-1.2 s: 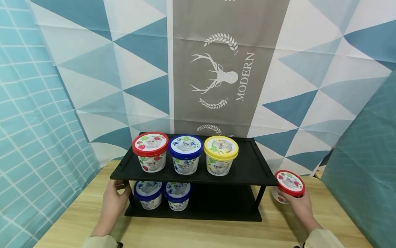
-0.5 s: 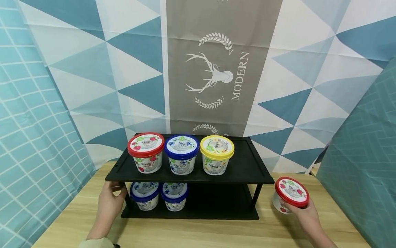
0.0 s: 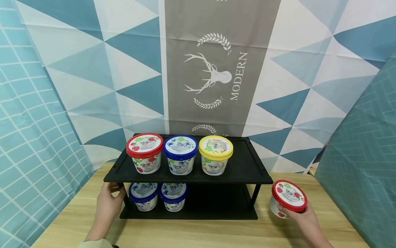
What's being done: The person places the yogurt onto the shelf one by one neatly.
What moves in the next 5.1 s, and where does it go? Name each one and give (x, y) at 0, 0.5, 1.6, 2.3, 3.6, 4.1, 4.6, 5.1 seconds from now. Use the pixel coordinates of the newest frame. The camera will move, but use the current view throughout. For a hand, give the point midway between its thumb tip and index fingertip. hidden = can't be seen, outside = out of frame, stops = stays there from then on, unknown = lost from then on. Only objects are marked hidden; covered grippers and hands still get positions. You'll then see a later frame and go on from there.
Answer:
red-lidded yogurt cup: (288, 199) (284, 204) (267, 208) (260, 206) (248, 204) (242, 203) (237, 203) (232, 201)
right hand: (289, 200) (285, 206) (268, 212) (260, 210) (248, 207) (241, 205) (236, 203) (230, 201)

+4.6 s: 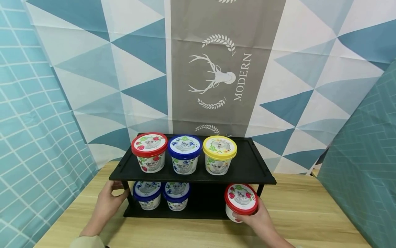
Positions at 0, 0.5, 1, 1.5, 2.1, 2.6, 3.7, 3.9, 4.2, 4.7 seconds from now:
red-lidded yogurt cup: (240, 203) (235, 201) (230, 199) (226, 198) (222, 197) (218, 196) (212, 195) (211, 195) (209, 194) (208, 193)
right hand: (239, 203) (233, 201) (227, 198) (224, 197) (219, 195) (215, 194) (210, 193) (208, 192) (206, 192) (204, 196)

